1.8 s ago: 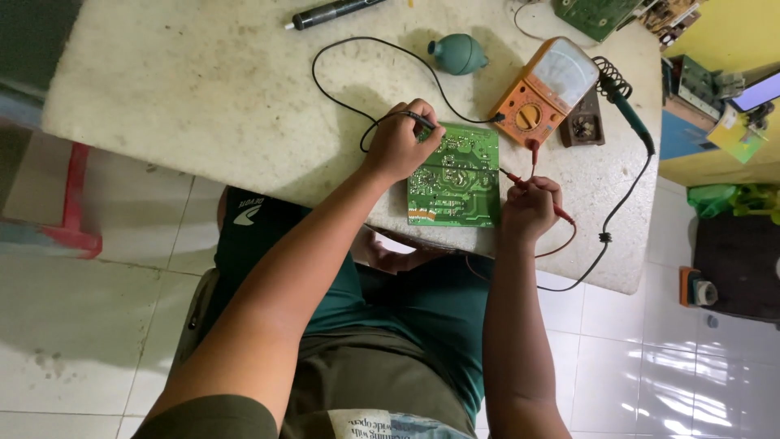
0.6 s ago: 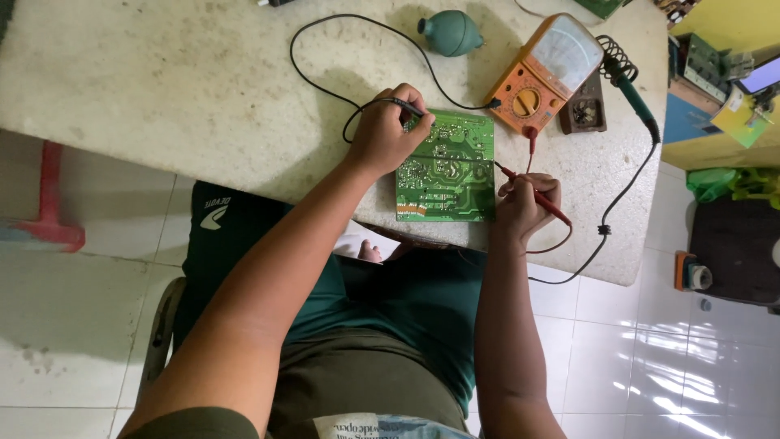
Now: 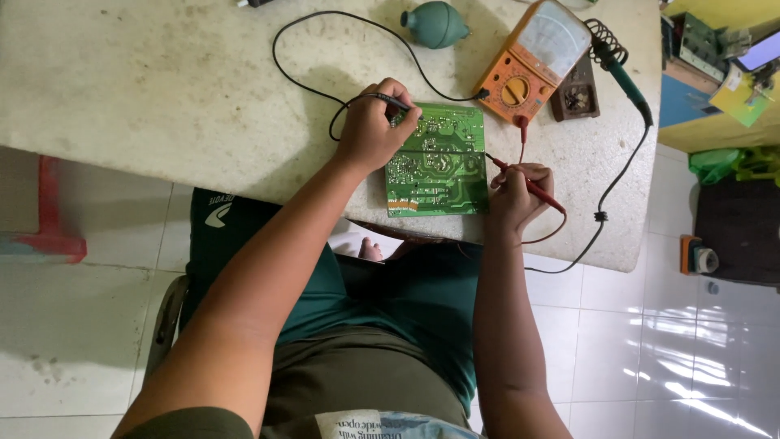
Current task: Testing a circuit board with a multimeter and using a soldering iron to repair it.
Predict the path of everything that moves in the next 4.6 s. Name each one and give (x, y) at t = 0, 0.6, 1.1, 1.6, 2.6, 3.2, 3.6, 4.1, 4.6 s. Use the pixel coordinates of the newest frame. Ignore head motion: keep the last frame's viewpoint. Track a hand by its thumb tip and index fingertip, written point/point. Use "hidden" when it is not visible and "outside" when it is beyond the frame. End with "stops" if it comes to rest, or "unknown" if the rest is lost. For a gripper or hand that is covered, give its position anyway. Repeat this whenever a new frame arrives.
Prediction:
black multimeter probe: (394, 101) (394, 103) (393, 101) (394, 101) (392, 100) (392, 101) (363, 93) (340, 88) (341, 90)
red multimeter probe: (526, 183) (527, 184) (527, 183) (527, 183) (523, 181) (523, 181) (551, 181) (554, 162) (539, 166)
left hand: (418, 112)/(408, 107) (417, 111)/(407, 108) (417, 111)/(408, 107) (418, 109)/(406, 109) (418, 110)/(407, 108) (417, 109)/(407, 107) (388, 96)/(382, 98) (357, 95)/(347, 93) (385, 173)/(377, 152)
right hand: (510, 172)/(519, 179) (511, 172)/(520, 180) (509, 172)/(520, 179) (509, 174)/(518, 180) (503, 174)/(514, 180) (504, 172)/(514, 178) (531, 173)/(540, 177) (534, 158)/(540, 160) (518, 159)/(524, 154)

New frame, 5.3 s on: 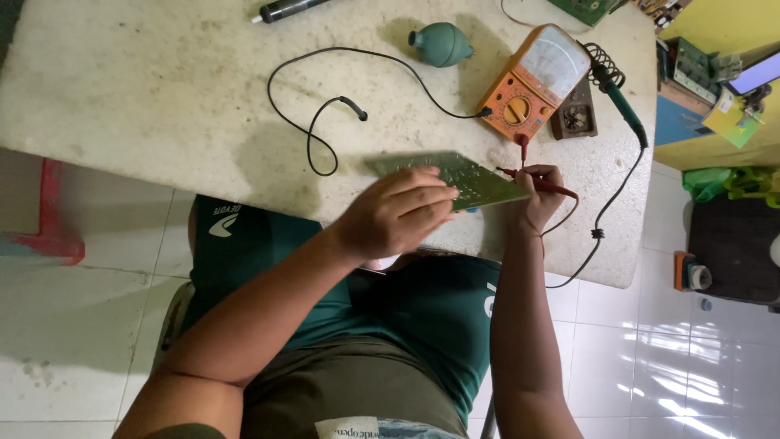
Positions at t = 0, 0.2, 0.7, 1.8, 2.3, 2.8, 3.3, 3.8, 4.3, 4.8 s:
green and brown circuit board: (453, 180) (473, 203) (424, 183) stops
black multimeter probe: (355, 107) (355, 107) (355, 107) (355, 156) (359, 161) (360, 167) (370, 168) (372, 178) stops
red multimeter probe: (540, 184) (552, 188) (541, 185) (549, 184) (463, 166) (451, 172) stops
left hand: (455, 213)/(454, 206) (443, 175)/(444, 177) (408, 117)/(399, 109) (378, 162)/(374, 152) (380, 169)/(376, 162) (379, 167)/(383, 161) (384, 172)/(384, 164) (387, 178)/(390, 172) stops
right hand: (521, 171)/(527, 173) (530, 174)/(533, 178) (519, 176)/(525, 175) (526, 172)/(534, 173) (436, 165)/(444, 163) (426, 171)/(430, 171) stops

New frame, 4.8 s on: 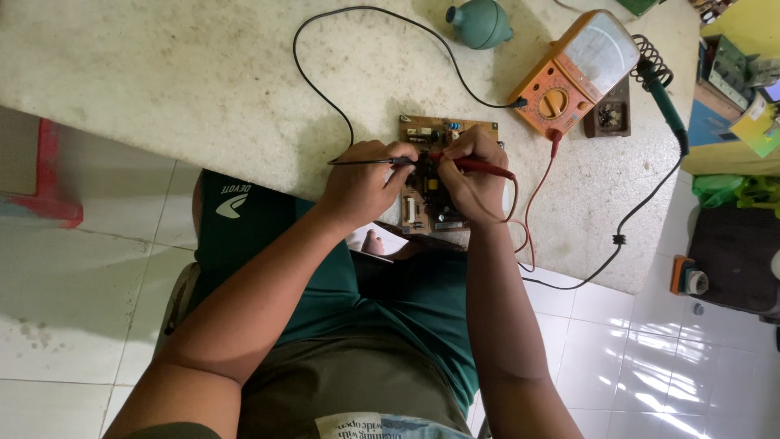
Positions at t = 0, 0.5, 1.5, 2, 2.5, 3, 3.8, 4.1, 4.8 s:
black multimeter probe: (396, 161) (396, 160) (384, 146) stops
left hand: (410, 166)/(413, 157) (411, 166)/(415, 158) (401, 152)/(399, 146) stops

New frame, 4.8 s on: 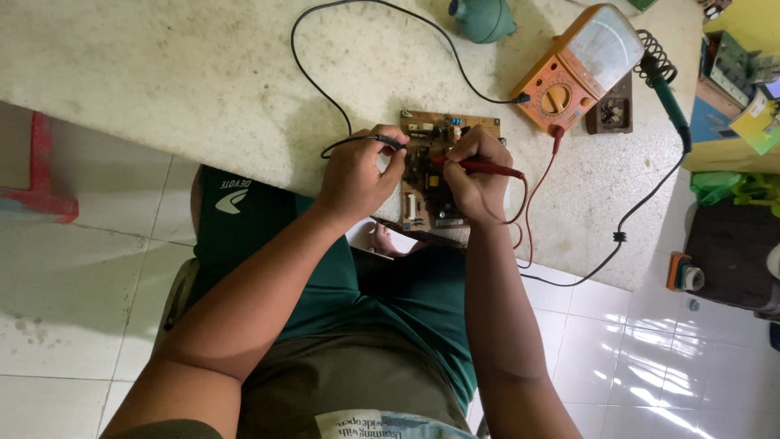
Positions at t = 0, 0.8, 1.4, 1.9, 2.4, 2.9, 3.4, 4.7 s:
black multimeter probe: (389, 141) (387, 144) (394, 146) (393, 146) (393, 145) (393, 145) (394, 145) (401, 163)
left hand: (403, 153)/(404, 144) (404, 151)/(405, 145) (406, 160)/(407, 158) (406, 161)/(406, 160) (407, 161)/(408, 160) (407, 160)/(407, 158) (406, 159)/(406, 158) (414, 181)/(412, 178)

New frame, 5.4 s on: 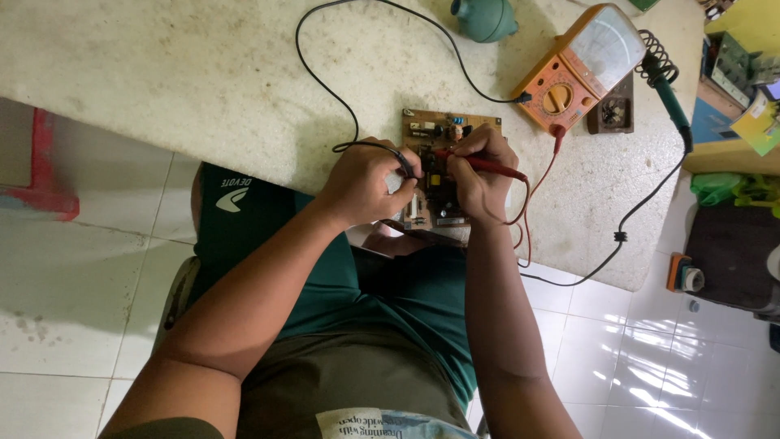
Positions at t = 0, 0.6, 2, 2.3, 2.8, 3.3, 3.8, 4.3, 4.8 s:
red multimeter probe: (484, 165) (494, 180) (481, 190) stops
right hand: (455, 155)/(465, 159) (460, 164)/(475, 165) (449, 187)/(462, 191) stops

